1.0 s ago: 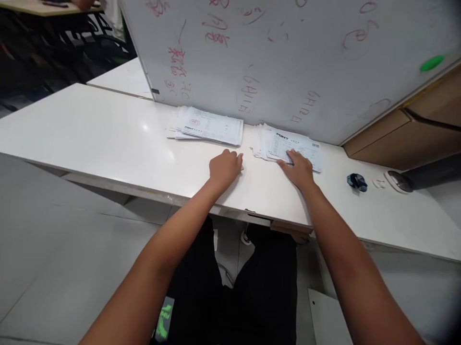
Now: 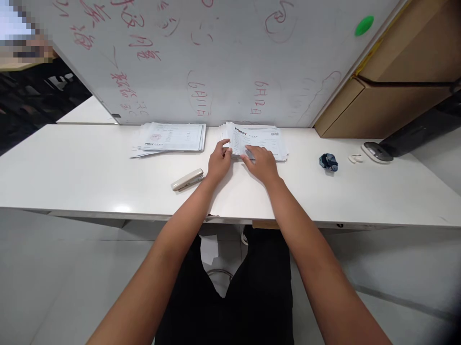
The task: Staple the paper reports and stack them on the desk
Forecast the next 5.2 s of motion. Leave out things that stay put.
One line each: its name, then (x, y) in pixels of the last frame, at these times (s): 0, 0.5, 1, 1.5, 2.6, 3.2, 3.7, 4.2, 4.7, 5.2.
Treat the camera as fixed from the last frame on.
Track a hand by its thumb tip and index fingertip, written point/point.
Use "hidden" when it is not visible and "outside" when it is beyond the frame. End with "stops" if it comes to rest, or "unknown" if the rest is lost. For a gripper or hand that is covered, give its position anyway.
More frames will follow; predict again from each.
paper report with printed table: (258, 142) (259, 141) (258, 141) (258, 142) (233, 217) (252, 222) (294, 238) (316, 213) (246, 232) (244, 234)
testing report cover sheet: hidden hidden hidden hidden hidden hidden (254, 109) (246, 140) stops
right hand: (243, 155)/(245, 147) (243, 154)/(243, 146) (245, 152)/(243, 147) (247, 152)/(244, 148) (228, 247)/(217, 243) (252, 250)/(238, 244) (330, 269)/(319, 248) (309, 258)/(300, 237) (226, 264)/(220, 252) (278, 241)/(274, 231)

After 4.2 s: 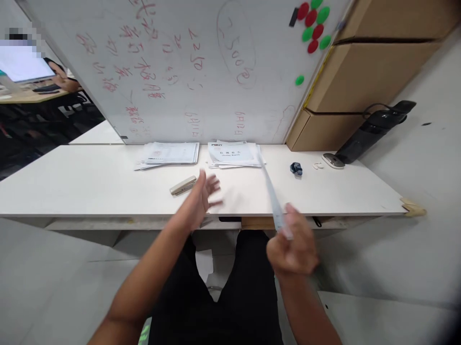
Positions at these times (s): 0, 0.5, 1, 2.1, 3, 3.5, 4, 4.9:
paper report with printed table: (273, 196) (228, 224) (226, 229) (224, 188) (218, 210) (212, 208) (207, 209) (241, 225)
left hand: (203, 166)/(222, 172) (203, 232)/(209, 236) (202, 235)/(190, 244) (211, 196)/(213, 192) (184, 181)/(184, 191) (187, 181)/(185, 187) (191, 184)/(186, 172) (185, 180)/(178, 168)
right hand: (269, 227)/(265, 215) (215, 254)/(210, 242) (257, 229)/(255, 224) (242, 198)/(245, 192) (235, 214)/(236, 211) (230, 213)/(231, 210) (224, 212)/(226, 209) (261, 231)/(260, 225)

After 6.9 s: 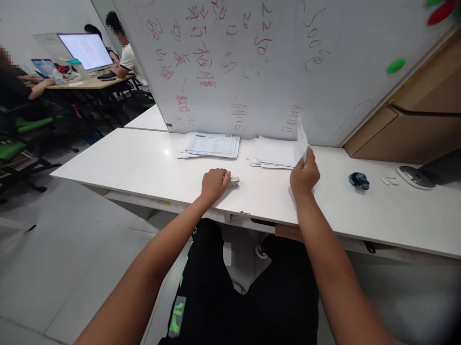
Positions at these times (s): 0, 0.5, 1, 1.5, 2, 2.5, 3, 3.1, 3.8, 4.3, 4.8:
testing report cover sheet: (302, 142) (286, 200) (285, 194) (298, 193) stops
left hand: (228, 173)/(228, 175) (270, 219)/(276, 195) (267, 186)/(262, 176) (271, 187)/(270, 180) stops
right hand: (302, 160)/(308, 148) (288, 227)/(261, 198) (272, 159)/(274, 147) (267, 159)/(265, 158) (266, 160)/(265, 159) (271, 157)/(269, 160) (266, 159)/(265, 160) (261, 160)/(264, 157) (256, 157)/(261, 159) (258, 157)/(258, 159) (257, 164)/(256, 160)

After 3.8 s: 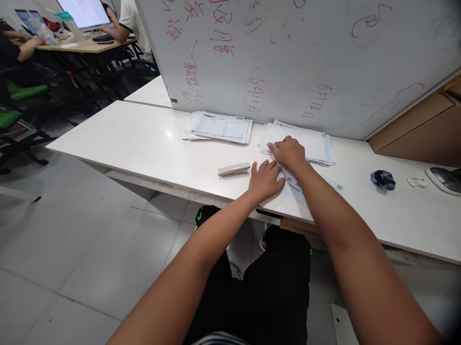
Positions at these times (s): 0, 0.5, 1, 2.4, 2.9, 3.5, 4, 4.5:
testing report cover sheet: (317, 186) (317, 186) (317, 186) (319, 242) (307, 232) (305, 222) (302, 221) hidden
paper report with blank back: (300, 143) (296, 143) (295, 143) (309, 220) (323, 218) (356, 215) (351, 224) (321, 243)
left hand: (284, 178)/(282, 172) (284, 178)/(281, 172) (284, 178)/(283, 171) (252, 225)/(252, 217) (267, 215)/(260, 214) (302, 205)/(289, 209) (298, 207)/(281, 206) (252, 214)/(252, 203)
right hand: (270, 144)/(274, 147) (272, 144)/(271, 146) (270, 152)/(269, 148) (272, 222)/(266, 217) (363, 228)/(357, 228) (331, 243)/(322, 236) (344, 240)/(346, 223) (320, 248)/(311, 239)

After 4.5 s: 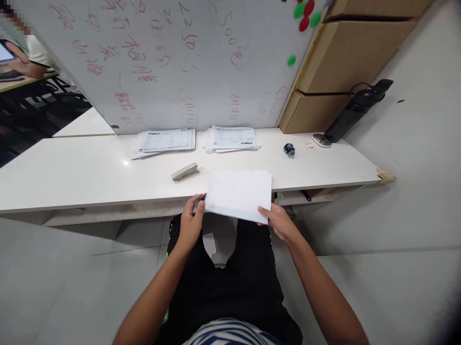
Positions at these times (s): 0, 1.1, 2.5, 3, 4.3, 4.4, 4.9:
paper report with blank back: (238, 195) (237, 169) (219, 179) (219, 181) (164, 143) (161, 141) (158, 142)
left hand: (202, 199)/(203, 192) (218, 180)/(217, 179) (192, 150)/(189, 146) (202, 159)/(196, 152) (202, 160)/(199, 158) stops
right hand: (257, 205)/(254, 203) (249, 183)/(252, 179) (234, 183)/(235, 180) (232, 185)/(235, 183) unknown

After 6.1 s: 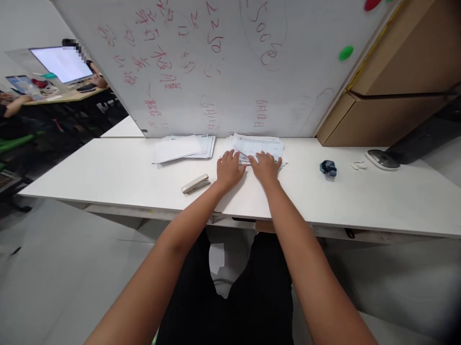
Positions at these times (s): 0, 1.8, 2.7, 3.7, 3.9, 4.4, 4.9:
paper report with PONY form: (258, 148) (242, 144) (259, 141) (245, 154) (263, 127) (237, 174) (236, 190)
right hand: (251, 157)/(254, 156) (237, 168)/(239, 150) (265, 153)/(267, 149) (260, 162)/(258, 153) (270, 151)/(269, 146) (266, 191)/(266, 176) (263, 183)/(265, 171)

